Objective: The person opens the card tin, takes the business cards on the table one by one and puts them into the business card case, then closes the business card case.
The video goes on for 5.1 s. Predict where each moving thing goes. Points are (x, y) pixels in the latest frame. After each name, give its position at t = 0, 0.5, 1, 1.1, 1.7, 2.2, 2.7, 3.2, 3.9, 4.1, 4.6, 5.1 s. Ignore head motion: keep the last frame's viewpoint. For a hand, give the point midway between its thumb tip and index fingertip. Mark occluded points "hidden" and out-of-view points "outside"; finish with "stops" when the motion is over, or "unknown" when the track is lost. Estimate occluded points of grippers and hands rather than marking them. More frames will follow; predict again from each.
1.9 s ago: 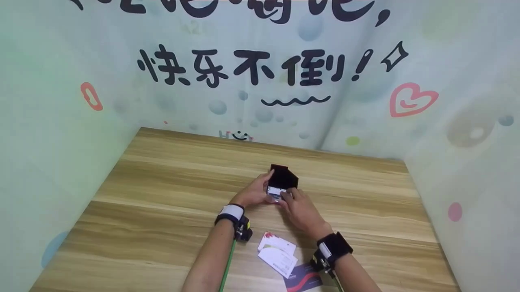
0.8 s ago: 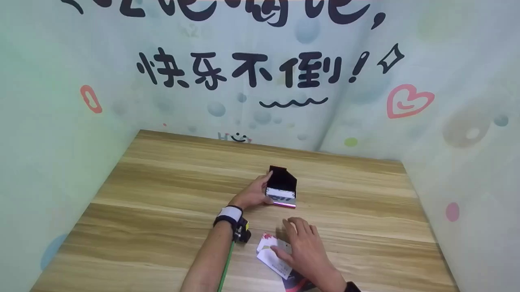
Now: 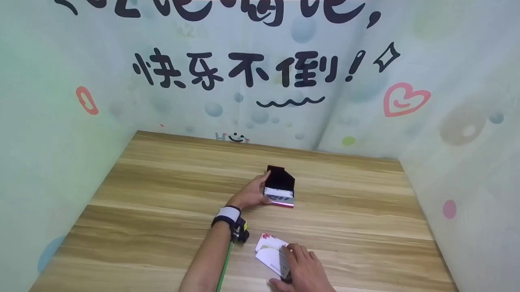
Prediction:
white business card with yellow curve: (275, 260) (275, 259) (275, 259) (275, 259) (276, 257) (277, 248) (282, 227) (282, 207) (278, 191) (278, 187) stops
right hand: (274, 258) (277, 260) (279, 259) (280, 259) (283, 255) (285, 244) (291, 222) (291, 203) (288, 187) stops

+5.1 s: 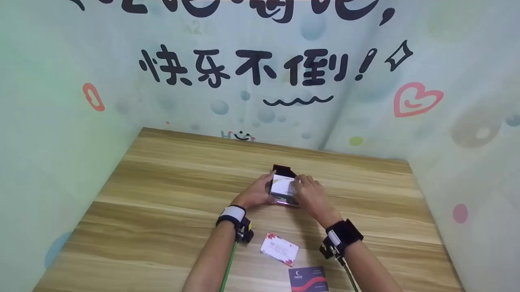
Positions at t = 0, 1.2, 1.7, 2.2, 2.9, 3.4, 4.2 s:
right hand: (293, 183) (292, 184) (294, 185) (292, 192) (291, 196) (287, 207) (279, 243)

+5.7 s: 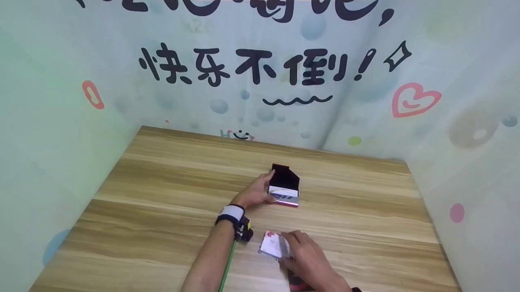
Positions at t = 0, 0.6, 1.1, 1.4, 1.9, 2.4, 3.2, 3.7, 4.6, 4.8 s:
white business card with red flowers: (277, 245) (286, 220) (290, 206) (288, 199) (287, 187) (285, 183) (281, 184) (280, 185) stops
right hand: (280, 241) (291, 216) (295, 202) (294, 196) (292, 185) (289, 181) (286, 181) (284, 182) (280, 188) (280, 189)

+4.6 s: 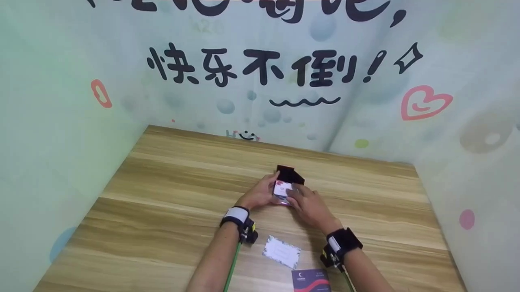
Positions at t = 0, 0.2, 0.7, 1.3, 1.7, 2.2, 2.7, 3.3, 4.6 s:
right hand: (286, 190) (285, 191) (285, 193) (283, 197) (278, 204) (276, 230) (278, 245) (281, 245) (284, 236)

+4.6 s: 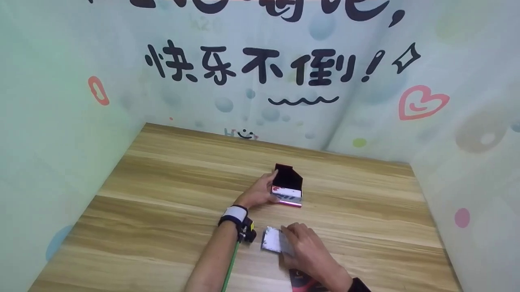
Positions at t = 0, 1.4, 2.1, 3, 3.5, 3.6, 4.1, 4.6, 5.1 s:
white business card with blue-green patterned border: (278, 241) (284, 199) (285, 189) (286, 184) (285, 184) stops
right hand: (282, 234) (288, 194) (290, 183) (289, 182) (289, 182) (288, 182) (287, 182) (287, 181) (288, 187)

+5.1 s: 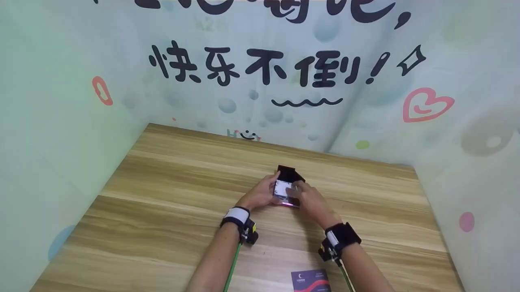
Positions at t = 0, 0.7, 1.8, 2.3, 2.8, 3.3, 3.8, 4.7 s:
right hand: (290, 188) (289, 192) (285, 200) (282, 220) (291, 245) (303, 267) (307, 267) (308, 275)

